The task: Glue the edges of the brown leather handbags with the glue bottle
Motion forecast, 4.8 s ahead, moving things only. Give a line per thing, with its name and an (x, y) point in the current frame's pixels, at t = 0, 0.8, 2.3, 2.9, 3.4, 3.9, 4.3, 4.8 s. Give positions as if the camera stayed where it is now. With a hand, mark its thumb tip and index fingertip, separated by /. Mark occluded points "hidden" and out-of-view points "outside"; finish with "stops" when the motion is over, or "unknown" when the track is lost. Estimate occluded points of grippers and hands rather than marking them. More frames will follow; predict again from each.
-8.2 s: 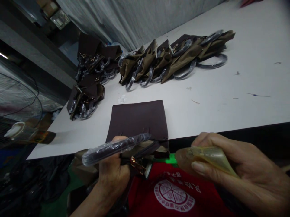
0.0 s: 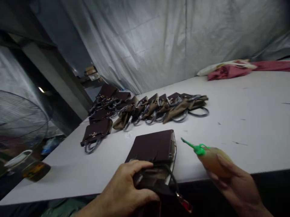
brown leather handbag with olive lining: (150, 162) (155, 155) (153, 153) (149, 150) (150, 148) (138, 139) (148, 153) (147, 146)
glue bottle with green nozzle: hidden (185, 165) (170, 164) (169, 149) (165, 159) (188, 152) (170, 161) (193, 158)
left hand: (150, 187)/(151, 166) (144, 135)/(140, 130) (151, 165)/(149, 166) (172, 197)/(151, 151) (138, 151)/(138, 150) (124, 123)/(127, 124) (150, 140)/(151, 135) (143, 129)/(145, 130)

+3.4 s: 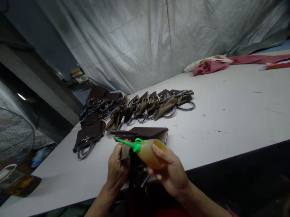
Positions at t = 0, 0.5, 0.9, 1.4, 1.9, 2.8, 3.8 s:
brown leather handbag with olive lining: (140, 145) (128, 138) (139, 150) (137, 144) (140, 158) hidden (155, 161)
glue bottle with green nozzle: (152, 154) (173, 144) (156, 155) (177, 149) (166, 146) (209, 151) (233, 154)
left hand: (128, 150)/(130, 148) (113, 124)/(116, 124) (140, 138)/(141, 133) (132, 128)/(135, 129) (154, 158)/(149, 134) unknown
right hand: (153, 145)/(148, 148) (173, 136)/(167, 135) (153, 144)/(148, 147) (178, 141)/(171, 138) (167, 137)/(163, 139) (213, 144)/(203, 138) (227, 152)/(229, 150)

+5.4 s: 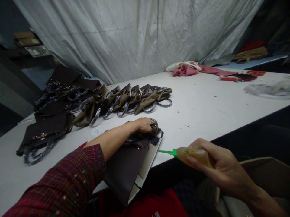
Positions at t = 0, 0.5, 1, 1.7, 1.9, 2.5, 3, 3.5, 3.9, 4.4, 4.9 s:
glue bottle with green nozzle: (192, 157) (192, 146) (188, 149) (189, 147) (187, 147) (187, 145) (186, 152) (183, 160) (183, 162) (181, 172) (177, 192)
right hand: (188, 155)/(192, 157) (188, 146)/(191, 147) (182, 146)/(190, 151) (184, 147)/(191, 151) (183, 146)/(190, 150) (182, 143)/(190, 148) (182, 154)/(187, 157) (179, 160)/(184, 162) (178, 164)/(183, 167) (177, 175)/(179, 176) (176, 190)/(175, 189)

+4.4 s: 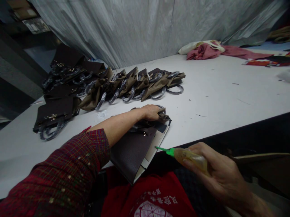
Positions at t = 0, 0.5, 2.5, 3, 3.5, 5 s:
brown leather handbag with olive lining: (137, 145) (138, 144) hidden (129, 135) (128, 142) (128, 131)
glue bottle with green nozzle: (190, 160) (184, 177) (186, 137) (187, 132) (188, 129) (189, 125)
right hand: (186, 162)/(188, 163) (184, 175)/(183, 174) (184, 137)/(186, 136) (182, 130)/(190, 133) (184, 127)/(194, 130) (184, 124)/(192, 128)

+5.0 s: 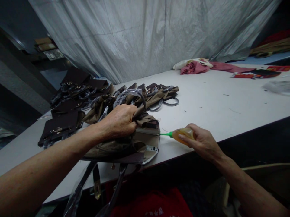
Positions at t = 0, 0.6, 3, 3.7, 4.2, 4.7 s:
brown leather handbag with olive lining: (127, 142) (128, 153) (134, 157) stops
glue bottle with green nozzle: (184, 135) (183, 138) (189, 154) (186, 153) (186, 157) (184, 155)
left hand: (135, 122)/(139, 124) (135, 130)/(137, 133) (131, 155)/(134, 156) stops
right hand: (179, 135)/(188, 138) (180, 139)/(187, 141) (183, 149)/(190, 154) (181, 150)/(188, 154) (181, 154)/(187, 158) (181, 153)/(187, 157)

